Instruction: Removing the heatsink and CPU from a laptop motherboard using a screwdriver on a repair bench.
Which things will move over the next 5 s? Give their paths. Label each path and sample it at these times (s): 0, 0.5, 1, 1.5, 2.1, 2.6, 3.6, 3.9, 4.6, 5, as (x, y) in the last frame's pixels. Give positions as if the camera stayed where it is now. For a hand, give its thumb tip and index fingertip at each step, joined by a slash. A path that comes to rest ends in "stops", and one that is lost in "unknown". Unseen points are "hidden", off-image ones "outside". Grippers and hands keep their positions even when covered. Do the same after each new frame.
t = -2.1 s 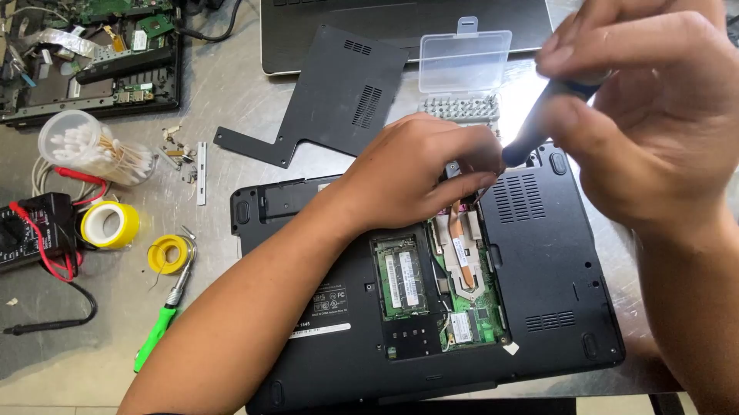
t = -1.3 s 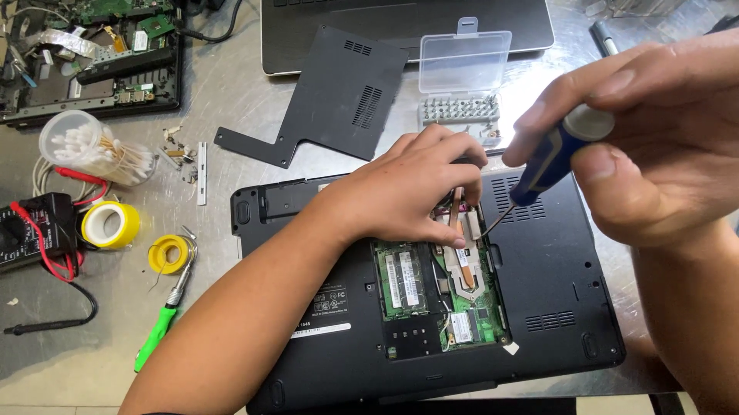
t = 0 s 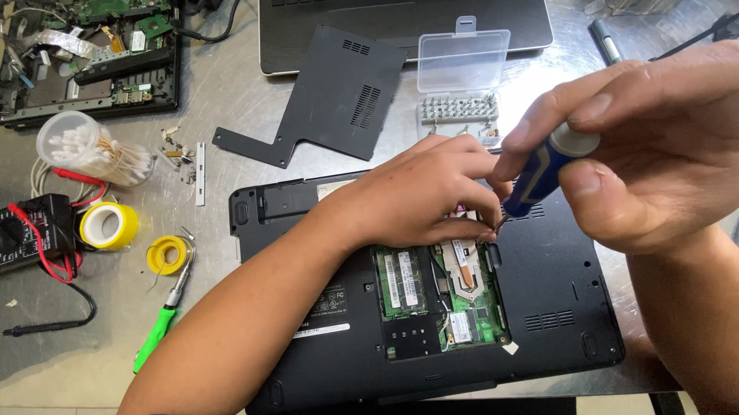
blue-handled screwdriver: (535, 184) (553, 197) (568, 202) (573, 214) (565, 202) (564, 204) (560, 194) (570, 202) (558, 201) (554, 198)
left hand: (494, 245)/(493, 233) (501, 243)/(523, 233) (527, 239)/(538, 222) (535, 241)/(564, 211) (535, 232)/(561, 203) (532, 233)/(546, 208) (535, 229)/(566, 195) (537, 241)/(551, 214) (534, 248)/(554, 206) (532, 245)/(542, 213)
right hand: (574, 166)/(596, 111) (604, 180)/(610, 160) (653, 211)/(620, 173) (645, 220)/(613, 177) (641, 188)/(628, 158) (618, 185)/(610, 176) (606, 184)/(602, 164) (616, 223)/(600, 149) (602, 200)/(608, 151) (602, 222)/(604, 149)

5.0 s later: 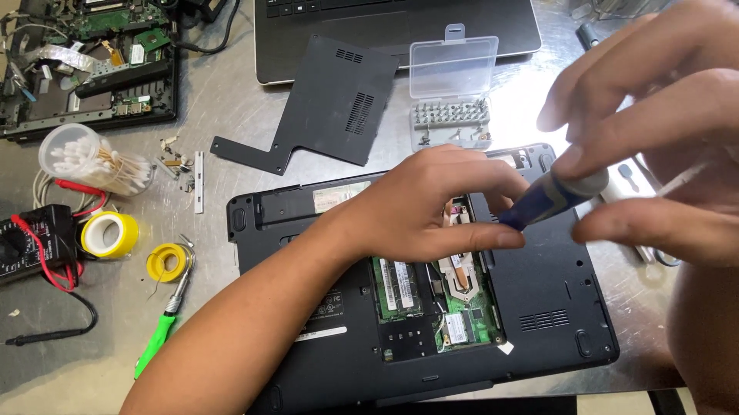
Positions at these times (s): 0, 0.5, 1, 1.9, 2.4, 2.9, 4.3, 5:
blue-handled screwdriver: (538, 201) (538, 198) (537, 196) (535, 193) (536, 194) (536, 200) (539, 210) (524, 218)
left hand: (519, 246)/(528, 215) (519, 238)/(528, 214) (518, 238)/(526, 214) (515, 237)/(516, 213) (516, 242)/(524, 209) (518, 244)/(532, 210) (460, 257)/(455, 211) (443, 262)/(449, 204)
right hand: (584, 223)/(582, 153) (568, 218)/(571, 150) (574, 224)/(570, 138) (569, 215)/(554, 149) (553, 236)/(549, 134) (561, 200)/(574, 147) (570, 206)/(548, 176) (529, 215)/(511, 199)

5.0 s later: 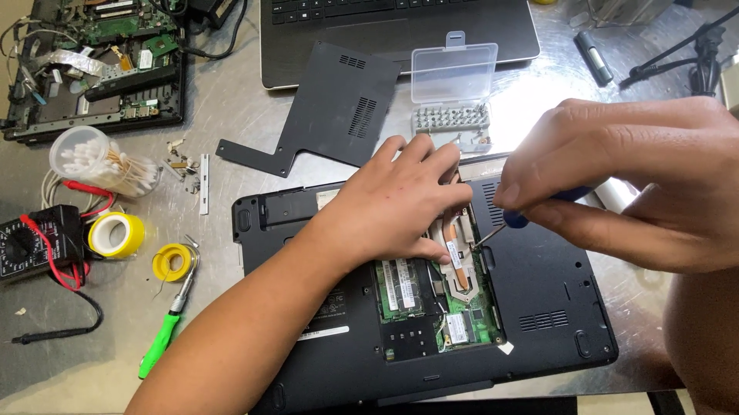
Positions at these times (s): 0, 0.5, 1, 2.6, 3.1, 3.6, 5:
blue-handled screwdriver: (518, 217) (526, 219) (509, 264) hidden hidden (496, 306) (534, 342)
left hand: (442, 263)/(448, 206) (447, 257)/(448, 215) (446, 252)/(443, 214) (442, 258)/(434, 224) (442, 258)/(436, 224) (441, 258)/(436, 225) (449, 286)/(449, 220)
right hand: (524, 214)/(506, 198) (536, 212)/(521, 194) (524, 287)/(512, 245) unknown

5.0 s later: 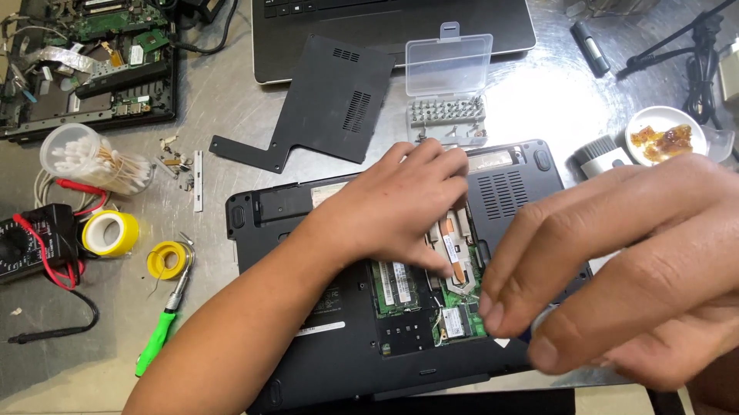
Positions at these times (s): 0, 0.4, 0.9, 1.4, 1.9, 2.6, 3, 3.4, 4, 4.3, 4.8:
blue-handled screwdriver: (525, 332) (500, 308) (507, 302) (520, 265) (496, 290) (535, 285) (523, 282) (527, 277) (544, 285) (542, 292) (537, 277)
left hand: (445, 279)/(445, 213) (449, 302)/(477, 205) (456, 301)/(486, 216) (460, 301)/(465, 218) (460, 299)/(461, 228) (461, 301)/(492, 202) (456, 303)/(490, 206) (456, 304)/(493, 202) (455, 301)/(481, 213) stops
right hand: (593, 347)/(530, 364) (579, 364)/(518, 341) (551, 323)/(498, 326) (536, 279)/(490, 304) (559, 358)/(483, 337) (529, 343)/(536, 239) (589, 289)/(575, 242) (565, 294)/(620, 241) (590, 326)/(611, 271) (592, 329)/(612, 289) (608, 300)/(597, 267)

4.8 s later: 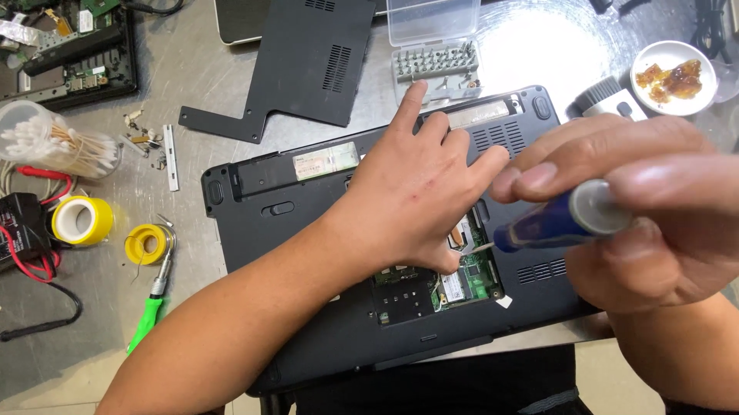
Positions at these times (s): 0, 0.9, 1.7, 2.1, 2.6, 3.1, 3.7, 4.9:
blue-handled screwdriver: (539, 227) (535, 224) (535, 223) (575, 195) (660, 115) (672, 97) (679, 69) (560, 110)
left hand: (453, 266)/(477, 169) (451, 265)/(475, 167) (451, 264)/(472, 168) (451, 259)/(471, 165) (449, 265)/(480, 157) (448, 263)/(480, 150) (464, 188)/(476, 115) (421, 185)/(395, 156)
right hand: (621, 246)/(610, 209) (603, 237)/(634, 189) (639, 240)/(615, 185) (689, 180)/(695, 132) outside/(734, 34) outside/(715, 28) outside (533, 120)/(515, 96)

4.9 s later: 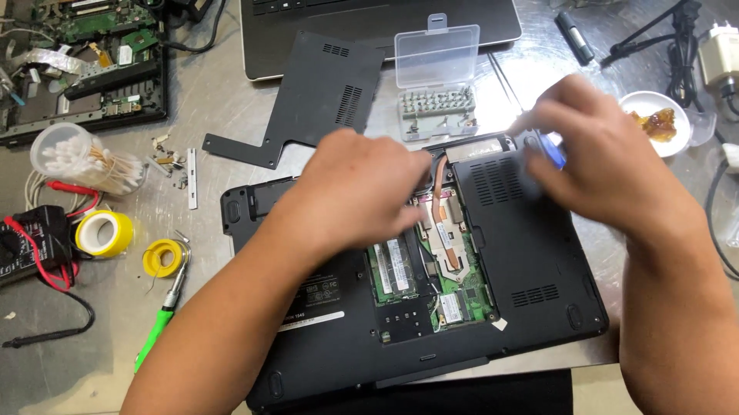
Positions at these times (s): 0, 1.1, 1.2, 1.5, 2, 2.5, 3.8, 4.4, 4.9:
blue-handled screwdriver: (550, 150) (537, 128) stops
heatsink with copper heat pipe: (443, 226) (443, 227) (444, 227) (444, 229) (444, 227) (447, 224) (441, 219) (461, 187) (468, 166)
left hand: (426, 212)/(403, 185) (419, 220)/(405, 208) (419, 220)/(404, 209) (419, 223)/(401, 214) (425, 228)/(410, 206) (433, 226)/(415, 194) (433, 221)/(412, 195) (446, 200)/(439, 158) (451, 150)/(453, 149)
right hand: (526, 158)/(511, 136) (466, 220)/(458, 197) (467, 221)/(458, 197) (467, 222)/(458, 199) (468, 222)/(456, 198) (471, 218)/(463, 196) (461, 214)/(459, 191) (488, 191)/(483, 166) (487, 176)/(499, 115)

